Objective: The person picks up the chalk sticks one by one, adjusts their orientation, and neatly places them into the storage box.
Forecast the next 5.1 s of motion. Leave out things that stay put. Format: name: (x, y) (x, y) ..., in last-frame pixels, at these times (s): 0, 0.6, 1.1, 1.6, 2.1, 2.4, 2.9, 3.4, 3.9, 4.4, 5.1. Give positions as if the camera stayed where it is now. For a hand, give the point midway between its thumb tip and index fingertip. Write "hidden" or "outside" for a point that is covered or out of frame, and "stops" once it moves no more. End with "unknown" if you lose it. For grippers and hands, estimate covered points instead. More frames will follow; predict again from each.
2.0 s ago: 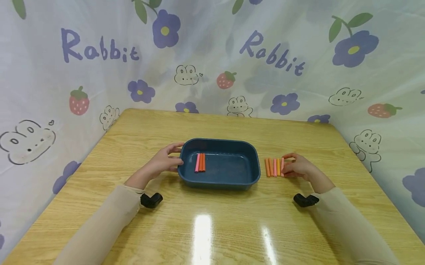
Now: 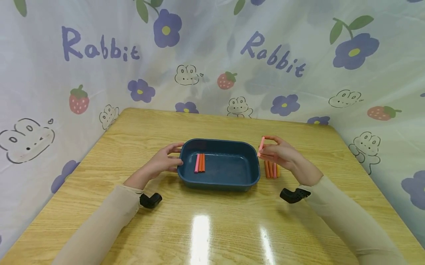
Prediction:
light pink chalk stick: (261, 146) (241, 144) (225, 144) (218, 147) (211, 154) (208, 159) (206, 163) stops
right hand: (257, 143) (237, 140) (220, 141) (211, 144) (202, 154) (200, 161) (200, 160) (202, 151) (212, 143) (233, 143) (256, 147)

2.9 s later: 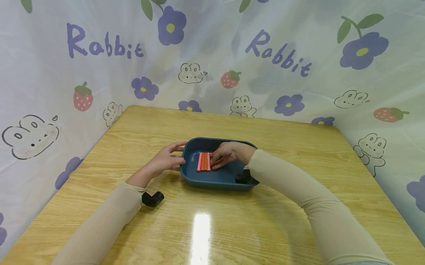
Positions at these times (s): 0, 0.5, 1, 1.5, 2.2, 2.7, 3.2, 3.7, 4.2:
right hand: (203, 159) (206, 151) (215, 143) (236, 143) (260, 147) (272, 156) (278, 163) stops

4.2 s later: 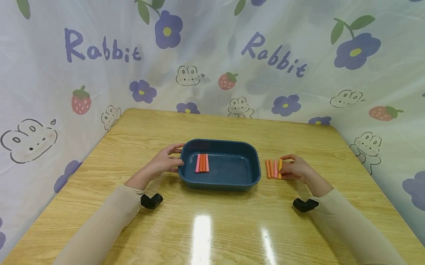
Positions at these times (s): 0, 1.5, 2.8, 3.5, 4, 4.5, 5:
yellow chalk stick: (280, 169) (269, 151) (235, 142) (218, 145) (211, 153) (209, 161) (209, 162)
right hand: (274, 165) (265, 147) (230, 138) (212, 143) (204, 151) (200, 161) (201, 163)

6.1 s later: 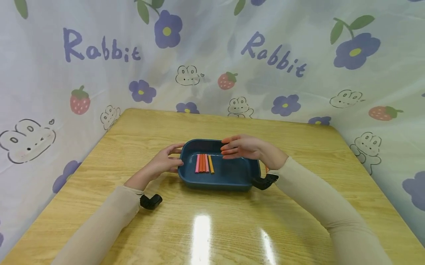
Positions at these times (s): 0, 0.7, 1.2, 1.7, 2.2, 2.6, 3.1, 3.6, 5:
pink chalk stick: (276, 172) (276, 172) (276, 172) (276, 172) (276, 169) (276, 169) (277, 164) (272, 157) (238, 140)
right hand: (218, 144) (249, 149) (263, 156) (271, 161) (270, 165) (270, 165) (273, 159) (269, 152) (233, 135)

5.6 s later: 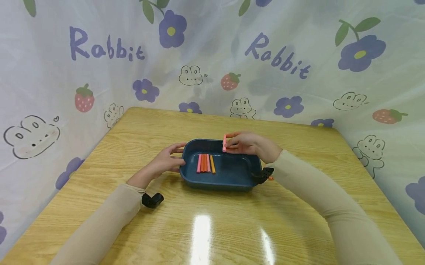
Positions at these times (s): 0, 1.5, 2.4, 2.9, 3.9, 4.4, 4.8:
pink chalk stick: (224, 143) (216, 162) stops
right hand: (219, 139) (208, 164) (205, 161) (208, 152) (254, 150) (269, 158) (272, 164)

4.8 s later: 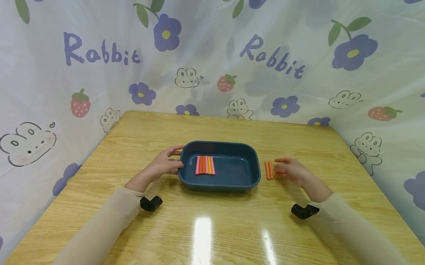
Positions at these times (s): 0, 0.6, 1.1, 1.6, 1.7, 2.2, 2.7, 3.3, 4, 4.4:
orange chalk stick: (271, 170) (271, 169) (271, 168) (270, 163) (270, 161) (263, 153) (254, 148) (241, 144) (224, 147) (217, 153)
right hand: (269, 164) (264, 166) (264, 165) (266, 158) (266, 156) (259, 150) (251, 144) (236, 141) (218, 144) (210, 154)

